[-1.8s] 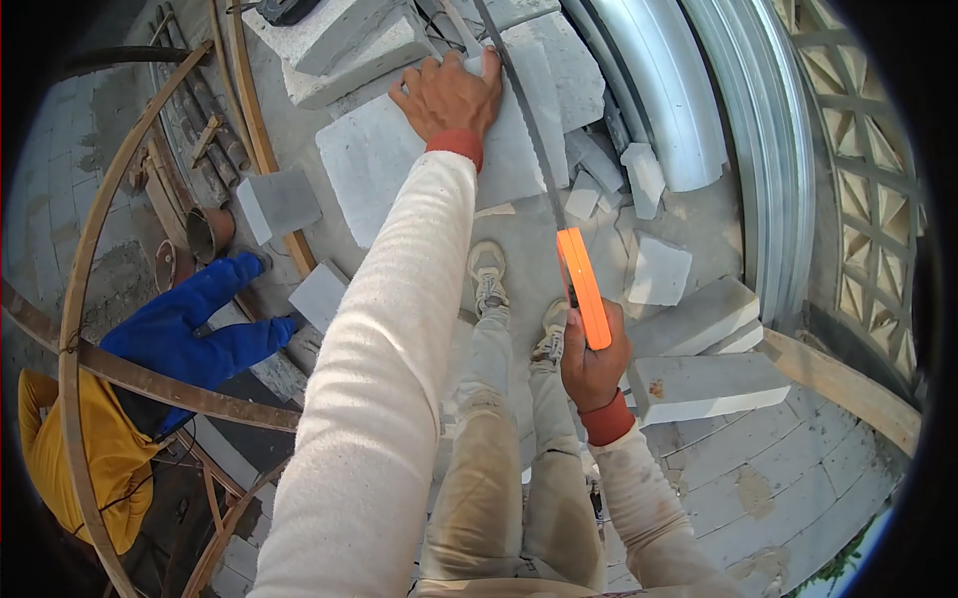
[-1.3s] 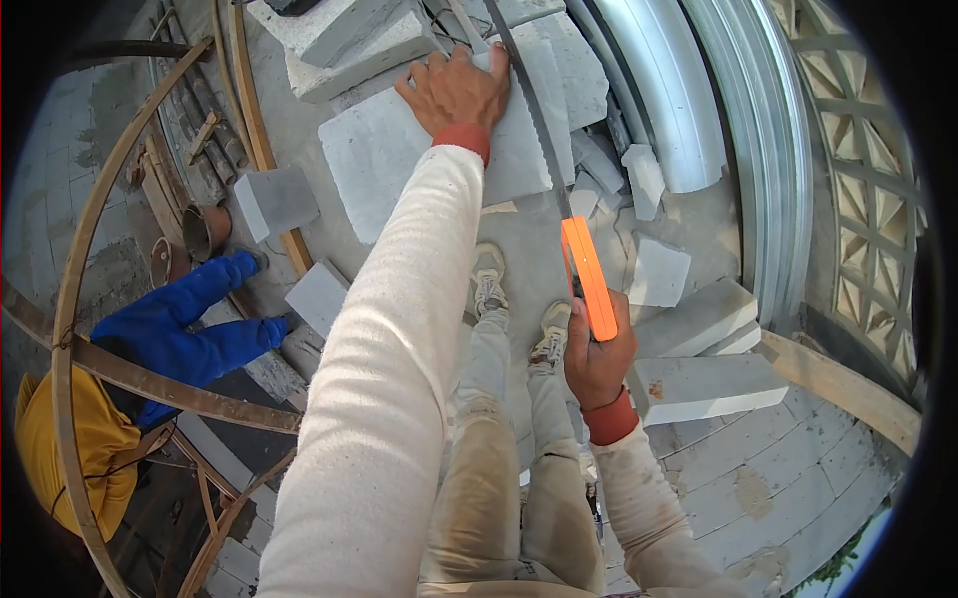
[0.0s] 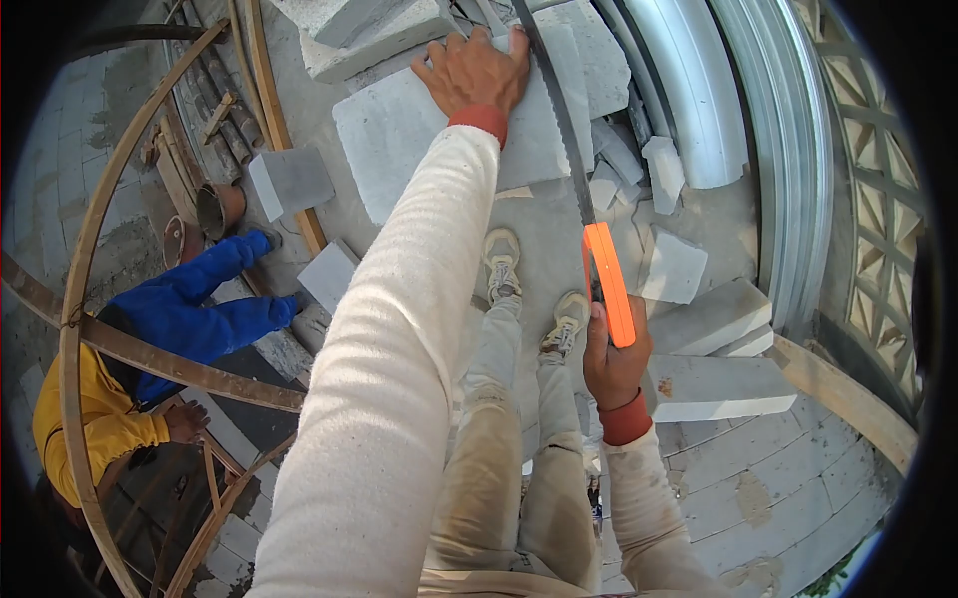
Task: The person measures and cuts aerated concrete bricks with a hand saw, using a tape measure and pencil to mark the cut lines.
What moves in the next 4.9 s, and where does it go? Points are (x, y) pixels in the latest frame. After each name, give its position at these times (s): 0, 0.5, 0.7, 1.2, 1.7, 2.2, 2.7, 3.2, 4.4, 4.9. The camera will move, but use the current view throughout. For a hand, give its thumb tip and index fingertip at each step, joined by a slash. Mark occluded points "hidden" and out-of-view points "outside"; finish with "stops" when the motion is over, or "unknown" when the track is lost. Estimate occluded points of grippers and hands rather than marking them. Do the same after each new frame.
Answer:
hand saw with orange handle: (587, 212) (591, 248) (597, 281) (595, 274) (592, 258) (591, 241) (585, 203) (588, 209) (596, 272) (595, 257)
left hand: (516, 34)/(479, 33) (516, 31)/(482, 32) (517, 55)/(505, 55) (513, 50)/(504, 44) (519, 35)/(483, 32) (516, 34)/(487, 31) (504, 30)/(489, 35) stops
right hand: (590, 312)/(602, 304) (591, 343)/(600, 336) (596, 383)/(606, 376) (592, 371)/(604, 365) (590, 356)/(604, 352) (588, 336)/(604, 334) (585, 297)/(600, 302) (591, 305)/(600, 317) (601, 384)/(605, 382) (602, 380)/(608, 379)

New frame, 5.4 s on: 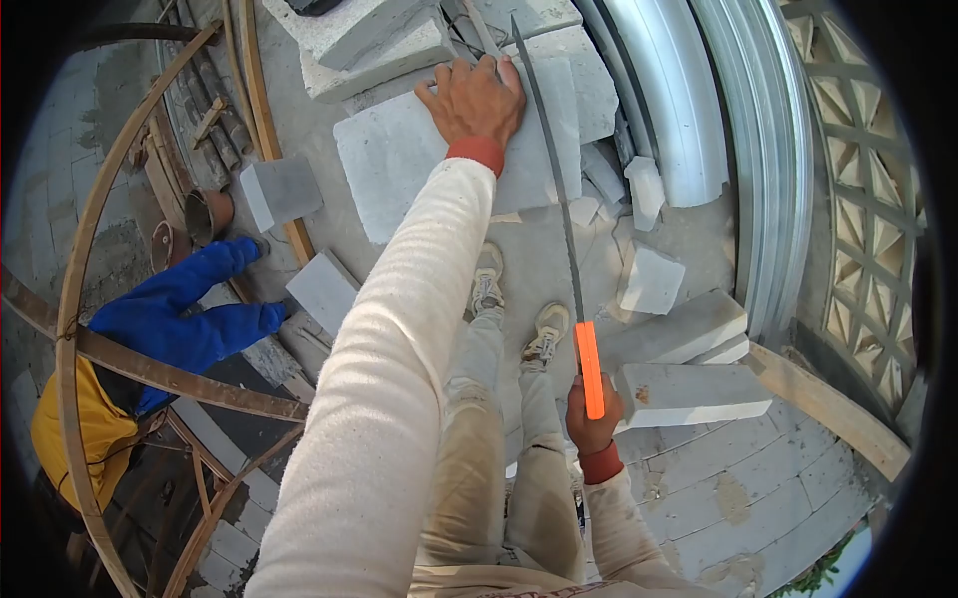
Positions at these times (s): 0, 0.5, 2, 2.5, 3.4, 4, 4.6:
hand saw with orange handle: (573, 269) (573, 255) (574, 214) (586, 233) (591, 253) (599, 293) (590, 257)
large flat grey aerated concrete brick: (460, 145) (461, 143) (465, 146) (489, 161) (492, 143) (484, 127) (485, 126)
left hand: (502, 64)/(488, 65) (503, 61)/(491, 68) (501, 59)/(489, 62) (540, 95)/(525, 88) (513, 104)/(486, 84) stops
right hand: (575, 382)/(582, 382) (577, 362)/(581, 360) (580, 304)/(584, 304) (582, 329)/(591, 330) (580, 396)/(592, 394) (589, 462)/(599, 464) (584, 407)/(593, 416)

